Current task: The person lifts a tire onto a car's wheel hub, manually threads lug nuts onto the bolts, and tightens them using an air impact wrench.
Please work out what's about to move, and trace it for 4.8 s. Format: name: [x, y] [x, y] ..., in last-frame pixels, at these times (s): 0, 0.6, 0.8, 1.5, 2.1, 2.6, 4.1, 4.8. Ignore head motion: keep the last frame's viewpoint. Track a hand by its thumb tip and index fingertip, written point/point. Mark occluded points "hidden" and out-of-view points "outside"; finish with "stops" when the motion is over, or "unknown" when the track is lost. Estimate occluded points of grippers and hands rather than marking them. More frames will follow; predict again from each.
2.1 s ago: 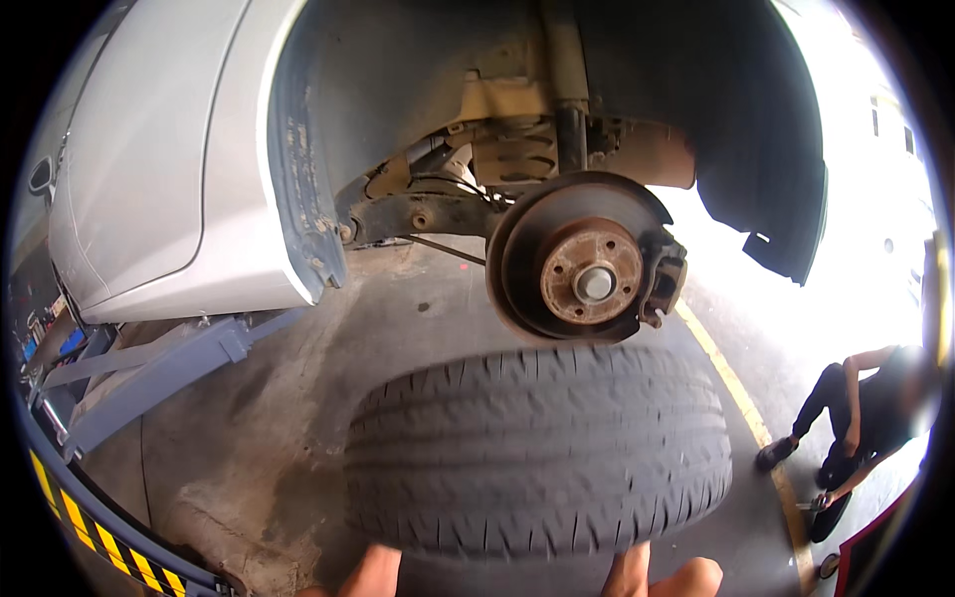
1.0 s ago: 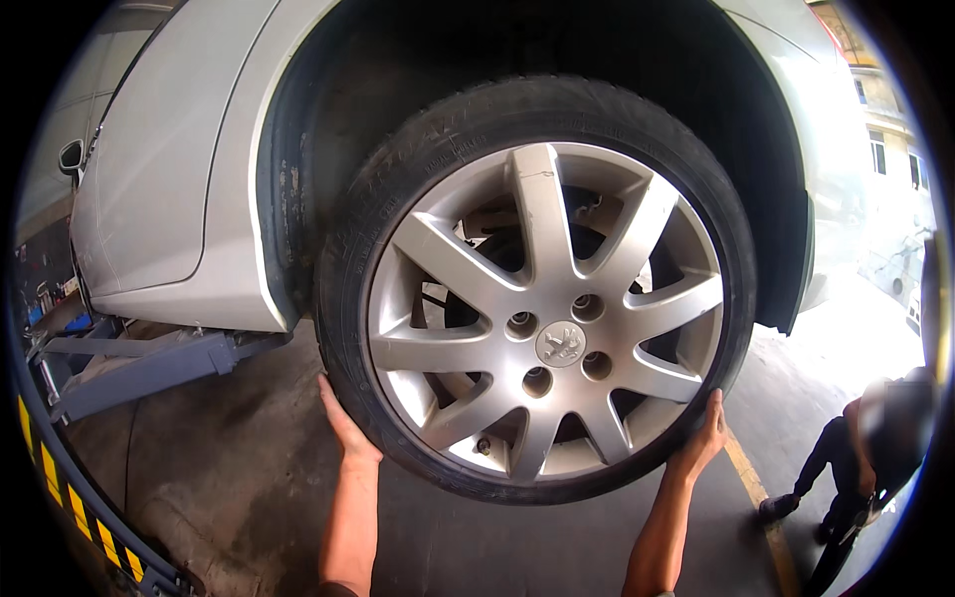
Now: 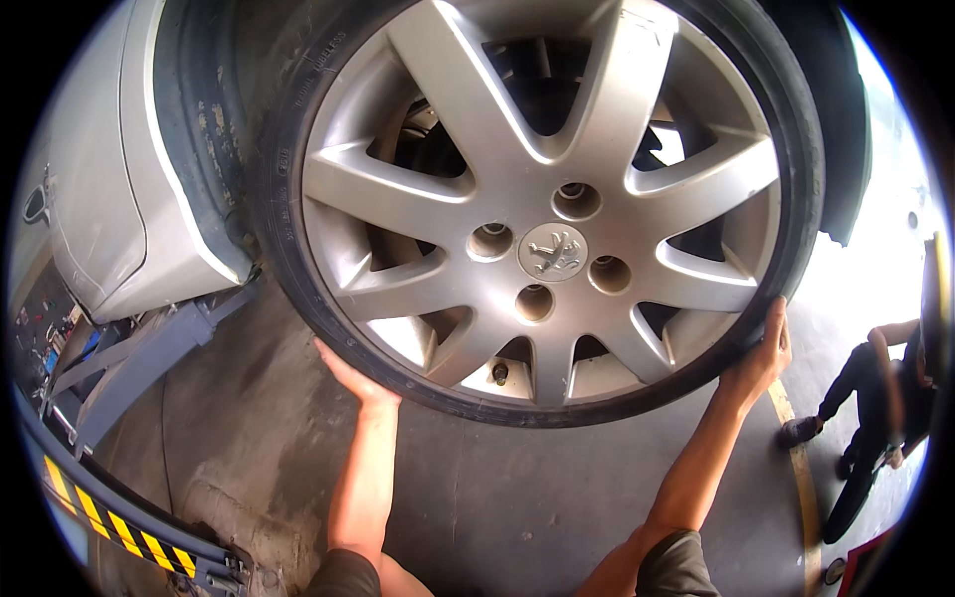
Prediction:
silver alloy wheel with tire: [548, 216] [545, 226] [537, 226] [534, 245] [533, 237] [538, 244] [527, 239] [527, 239]
left hand: [317, 335]/[341, 301] [325, 352]/[347, 321] [324, 331]/[348, 309] [305, 349]/[322, 318] [312, 341]/[332, 308] [317, 336]/[337, 303] [335, 341]/[343, 317] outside
right hand: [782, 301]/[767, 288] [767, 326]/[750, 305] [782, 328]/[767, 303] [786, 326]/[773, 304] [784, 307]/[775, 287] [785, 308]/[789, 286] [788, 421]/[796, 405] [540, 447]/[541, 443]

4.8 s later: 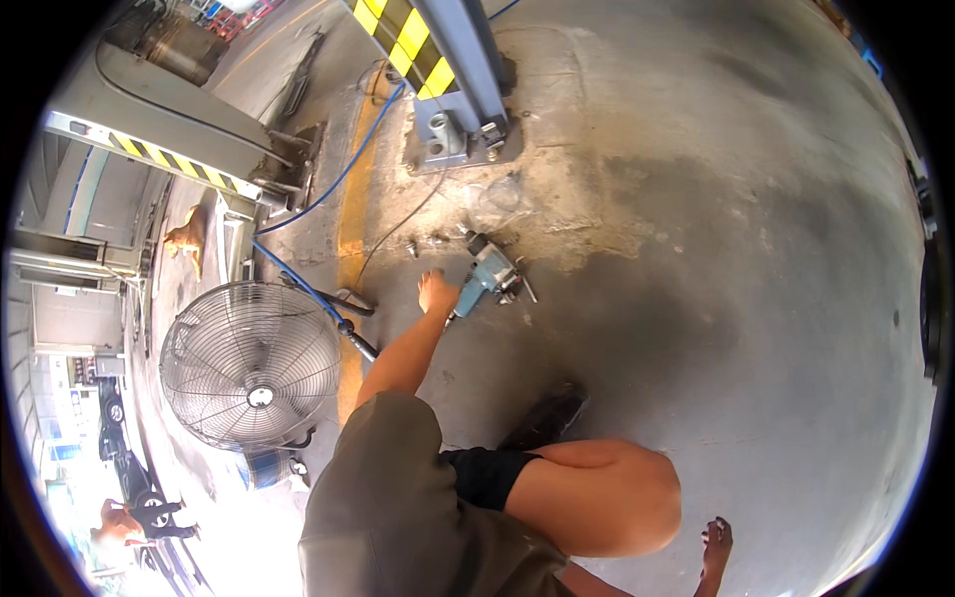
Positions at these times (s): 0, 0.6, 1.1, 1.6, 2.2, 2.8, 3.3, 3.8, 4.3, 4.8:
left hand: [448, 284]/[438, 269] [439, 243]/[429, 243] [514, 247]/[510, 244] [518, 243]/[517, 234] outside/[781, 583] outside outside unknown
right hand: [711, 526]/[714, 520] [668, 459]/[676, 448] [519, 343]/[513, 328] [511, 321]/[515, 318] unknown

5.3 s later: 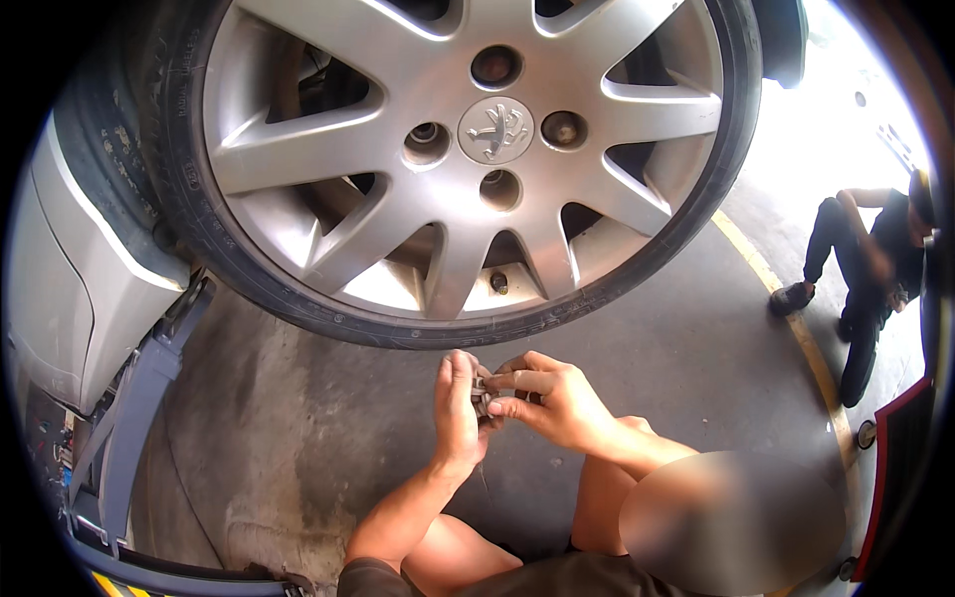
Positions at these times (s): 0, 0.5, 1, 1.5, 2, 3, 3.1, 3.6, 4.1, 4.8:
metal lug bolt: [483, 397] [518, 211] [499, 189] [504, 196] [504, 196] [504, 196] [504, 196] [504, 196] [504, 196] [501, 182]
metal lug bolt: [483, 415] [475, 388] [408, 306] [431, 141] hidden hidden hidden hidden [434, 142] [434, 142]
chrome socket: hidden hidden hidden hidden hidden hidden hidden hidden [323, 494] [443, 223]
left hand: [456, 355]/[476, 373] [480, 387]/[467, 371] [433, 321]/[383, 308] [432, 173]/[427, 168] [516, 159]/[509, 144] outside outside outside [327, 507]/[334, 498] [480, 334]/[515, 344]
right hand: [495, 409]/[489, 374] [535, 238]/[549, 229] [519, 217]/[519, 196] [534, 298]/[534, 270] [584, 321]/[578, 306] [487, 430]/[473, 420] [482, 432]/[467, 423] [458, 482]/[451, 473] [403, 481]/[388, 459] [537, 219]/[527, 199]

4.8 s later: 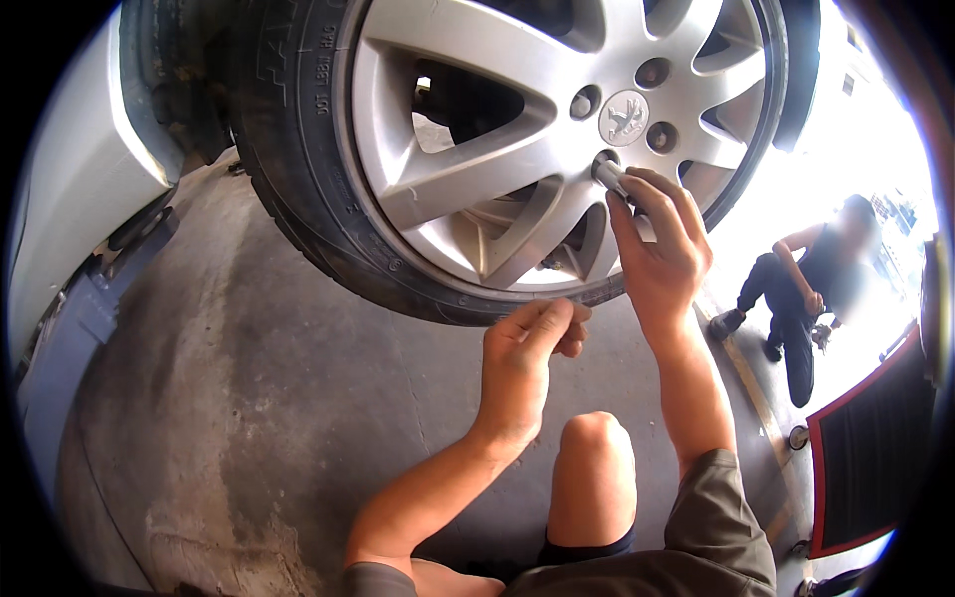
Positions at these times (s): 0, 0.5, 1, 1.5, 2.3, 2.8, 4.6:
metal lug bolt: [604, 164] hidden hidden hidden hidden [578, 157] [578, 157]
chrome socket: [613, 178] [608, 175] [614, 169] [617, 172] [617, 177] [669, 80] [661, 78]
left hand: [561, 305]/[585, 319] [541, 321]/[560, 339] [532, 314]/[550, 334] [533, 312]/[551, 332] [536, 316]/[553, 336] [537, 319]/[555, 341] [545, 326]/[561, 350]
right hand: [621, 205]/[632, 185] [611, 197]/[624, 171] [608, 185]/[633, 170] [613, 190]/[632, 173] [609, 185]/[631, 184] [679, 97]/[684, 74] [651, 69]/[682, 92]

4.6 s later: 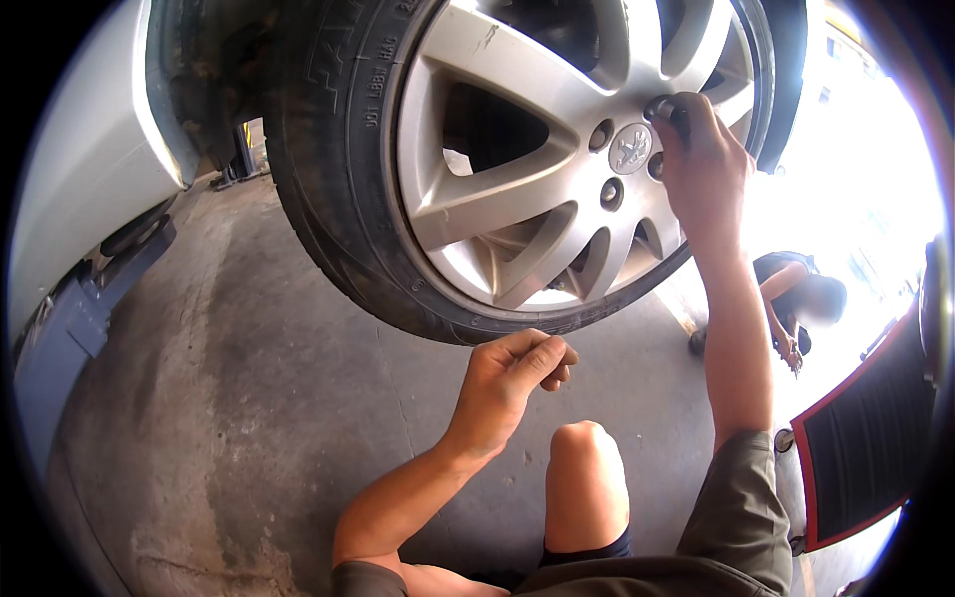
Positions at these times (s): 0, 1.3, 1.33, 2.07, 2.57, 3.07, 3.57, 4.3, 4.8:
chrome socket: [666, 112] [658, 169] [658, 169] [650, 163] [642, 159] [640, 156] [633, 155] [628, 151] hidden
left hand: [559, 343]/[573, 366] [547, 338]/[563, 359] stops
right hand: [658, 103]/[683, 124] [662, 184]/[671, 169] [662, 185]/[671, 170] [647, 177]/[665, 166] [644, 161]/[662, 163] [635, 163]/[653, 158] [628, 152]/[646, 160] [624, 158]/[646, 169] unknown

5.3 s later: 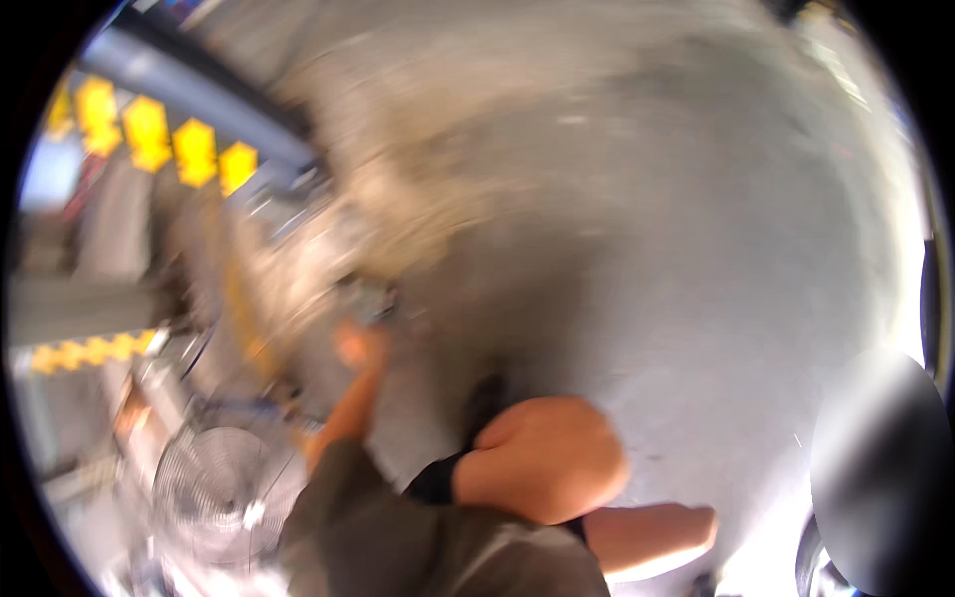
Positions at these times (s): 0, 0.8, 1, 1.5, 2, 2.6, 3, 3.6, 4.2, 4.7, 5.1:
blue air impact wrench: [369, 303] hidden hidden hidden hidden hidden hidden [649, 534] outside outside outside
left hand: [367, 330]/[353, 327] [467, 278]/[453, 258] [465, 279]/[451, 257] [465, 278]/[450, 253] [465, 282]/[448, 253] [460, 286]/[441, 254] [436, 304]/[416, 270] [570, 420]/[630, 401] outside outside/[631, 585] [643, 567]/[644, 560]

